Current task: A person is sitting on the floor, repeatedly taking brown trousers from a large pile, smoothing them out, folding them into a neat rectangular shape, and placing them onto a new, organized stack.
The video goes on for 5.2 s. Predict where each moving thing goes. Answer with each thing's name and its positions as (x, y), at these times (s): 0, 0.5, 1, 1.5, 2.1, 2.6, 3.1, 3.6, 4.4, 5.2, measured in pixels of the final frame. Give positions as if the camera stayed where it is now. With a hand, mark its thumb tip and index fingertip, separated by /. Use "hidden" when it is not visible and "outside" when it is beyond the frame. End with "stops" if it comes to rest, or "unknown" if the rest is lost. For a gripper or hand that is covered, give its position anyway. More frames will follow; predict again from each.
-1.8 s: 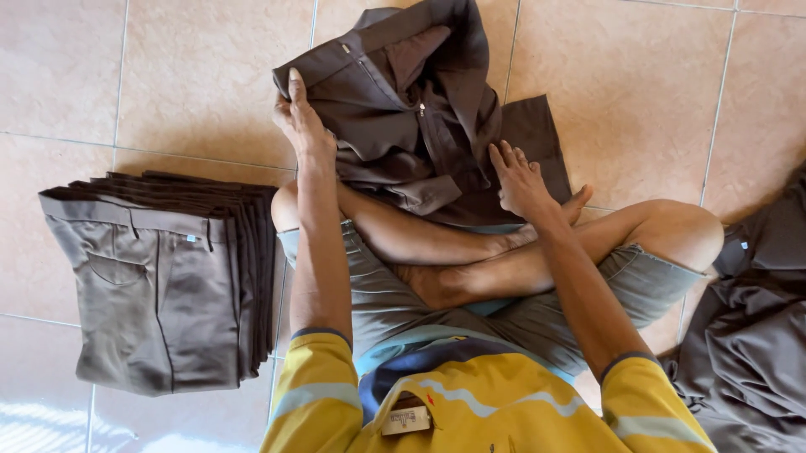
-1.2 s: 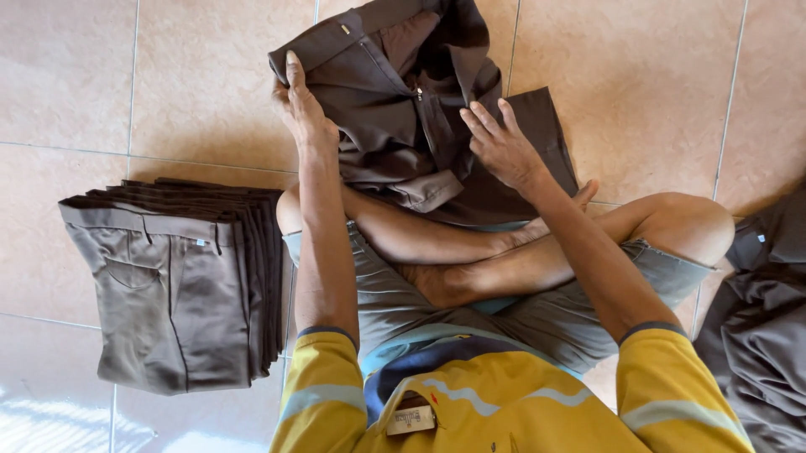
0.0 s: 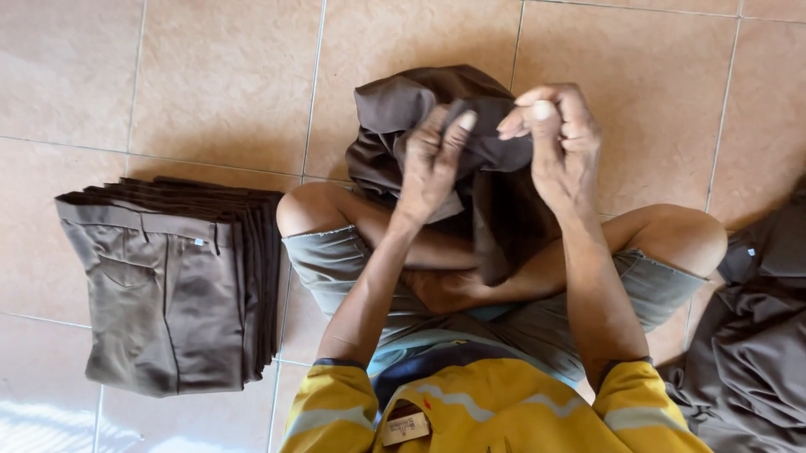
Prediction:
brown trousers: (447, 145) (439, 134) (478, 155) (490, 148) (465, 136) (450, 147) (409, 132) (458, 117) (474, 112) (487, 114)
left hand: (469, 117)/(476, 112) (313, 74)/(330, 82) (512, 104)/(518, 90) (497, 107)/(508, 91) (512, 122)/(530, 112) (427, 104)/(417, 89) (294, 112)/(294, 118) (277, 132)/(279, 141) (283, 131)/(268, 139) (283, 136)/(269, 150)
right hand: (537, 102)/(520, 107) (487, 242)/(492, 211) (546, 173)/(538, 162) (563, 161)/(577, 147) (538, 161)/(538, 143) (471, 145)/(489, 123) (468, 202)/(467, 179) (603, 166)/(636, 122) (590, 180)/(595, 115) (576, 157)/(587, 150)

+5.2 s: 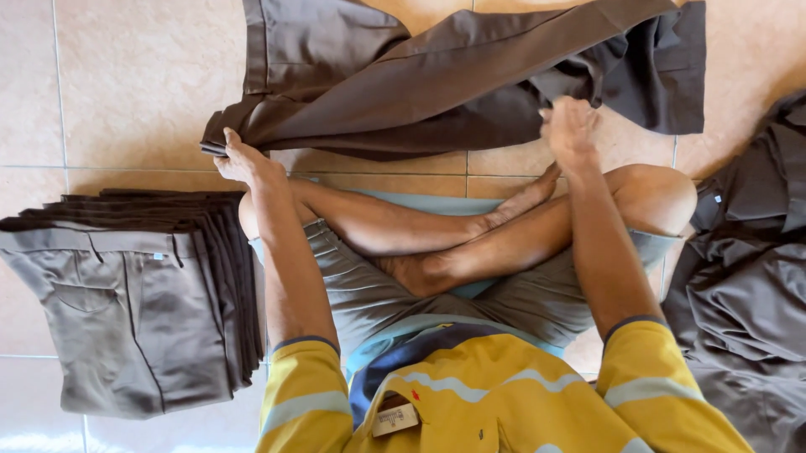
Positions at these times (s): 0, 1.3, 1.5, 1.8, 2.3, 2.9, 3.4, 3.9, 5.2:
brown trousers: (447, 86) (440, 88) (440, 84) (458, 82) (467, 71) (407, 89) (431, 50) (418, 76) (376, 78)
left hand: (231, 132)/(220, 149) (228, 133)/(218, 152) (230, 133)/(217, 155) (242, 110)/(206, 125) (410, 85)/(428, 62) (297, 23)/(294, 8) (317, 123)/(319, 119) (392, 160)/(388, 126) (380, 114)/(347, 80)
right hand: (542, 121)/(552, 112) (503, 109)/(499, 109) (514, 102)/(507, 103) (511, 107)/(497, 97) (476, 90)/(472, 68) (516, 75)/(509, 55) (550, 121)/(536, 93) (507, 162)/(505, 139) (484, 114)/(498, 75)

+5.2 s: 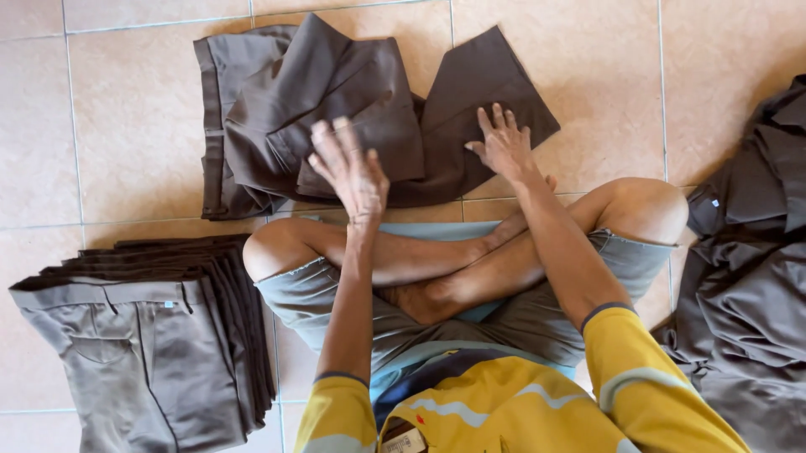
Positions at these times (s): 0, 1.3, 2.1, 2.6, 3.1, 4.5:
brown trousers: (365, 120) (348, 128) (332, 131) (331, 134) (325, 133) (348, 129)
left hand: (371, 152)/(337, 126) (377, 159)/(345, 127) (395, 155)/(394, 140) (307, 177)/(272, 177) (396, 157)/(376, 110) (347, 182)/(343, 185)
right hand: (471, 142)/(482, 105) (454, 160)/(475, 123) (462, 152)/(480, 114) (450, 163)/(457, 138) (459, 124)/(438, 128) (509, 107)/(517, 94)

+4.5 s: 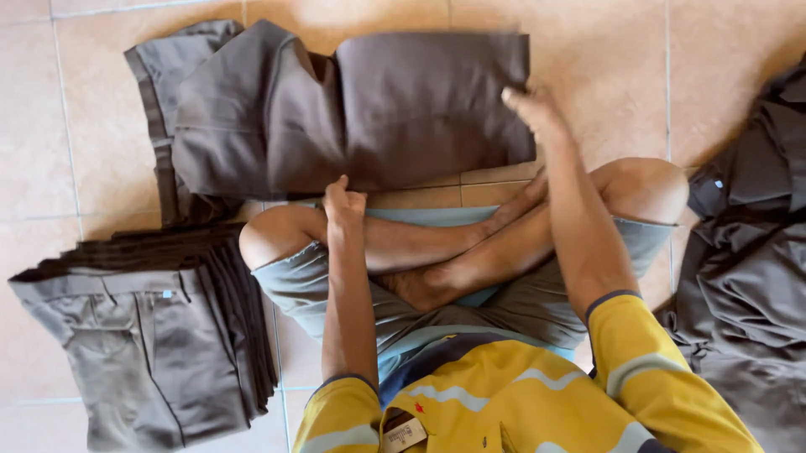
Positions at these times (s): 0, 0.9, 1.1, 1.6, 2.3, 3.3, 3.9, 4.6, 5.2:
brown trousers: (340, 113) (342, 116) (352, 115) (349, 113) (357, 105) (357, 105) (350, 108) (301, 113) (356, 110)
left hand: (340, 169)/(337, 172) (401, 184)/(400, 185) (382, 153)/(370, 140) (361, 171)/(341, 143) (394, 180)/(398, 165) (392, 183)/(399, 156) (395, 187)/(391, 152) (405, 186)/(417, 166) (406, 174)/(397, 175)
right hand: (505, 89)/(512, 75) (541, 106)/(552, 103) (565, 107)/(577, 103) (560, 112)/(593, 94) (410, 51)/(397, 35) (511, 77)/(525, 57) (552, 103)/(568, 107) (432, 90)/(445, 87) (566, 96)/(598, 79)

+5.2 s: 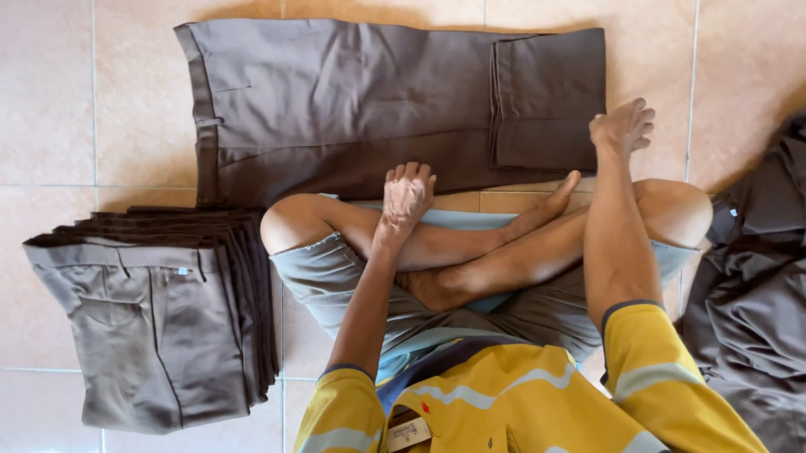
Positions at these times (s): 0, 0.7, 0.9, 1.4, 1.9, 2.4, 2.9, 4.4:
brown trousers: (390, 111) (385, 108) (372, 109) (379, 112) (387, 112) (396, 113) (398, 114) (488, 107)
left hand: (435, 178)/(427, 179) (415, 145)/(411, 152) (413, 157)/(393, 152) (409, 162)/(395, 154) (394, 161)/(388, 155) (400, 159)/(396, 158) (399, 160)/(395, 161) (485, 165)/(483, 154)
right hand: (598, 116)/(632, 103) (446, 148)/(448, 128) (464, 146)/(462, 130) (558, 111)/(565, 113) (555, 116)/(572, 117) (562, 121)/(573, 122) (561, 120)/(577, 122) (662, 39)/(677, 54)

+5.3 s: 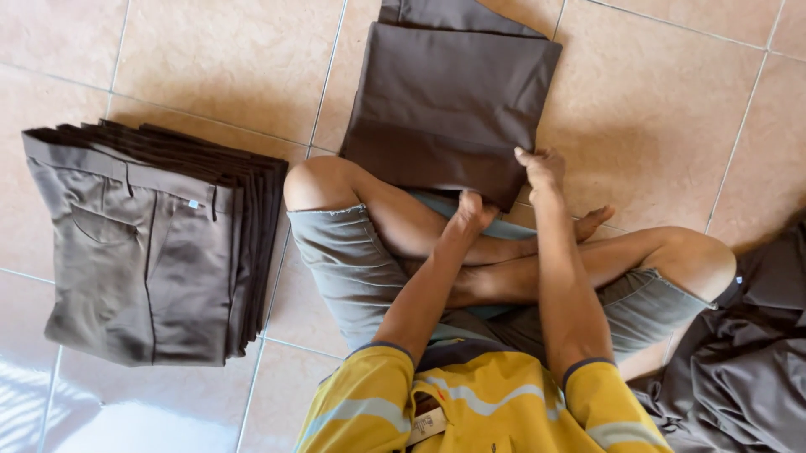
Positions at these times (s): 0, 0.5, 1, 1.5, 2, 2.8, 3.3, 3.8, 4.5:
brown trousers: (451, 107) (499, 108) (510, 104) (479, 45) (505, 103) (509, 98) (511, 97) (520, 94) (509, 102)
left hand: (496, 177)/(504, 175) (417, 131)/(385, 119) (449, 95)/(435, 82) (583, 46)/(580, 48) (484, 215)/(481, 181) (487, 220)/(489, 202) (483, 221)/(476, 211) (431, 137)/(425, 130) (457, 182)/(439, 182)
right hand: (517, 147)/(531, 152) (522, 151)/(562, 123) (520, 148)/(554, 132) (560, 146)/(532, 142) (514, 157)/(532, 173) (539, 166)/(545, 175) (532, 166)/(552, 176) (561, 162)/(583, 159) (554, 164)/(578, 129)

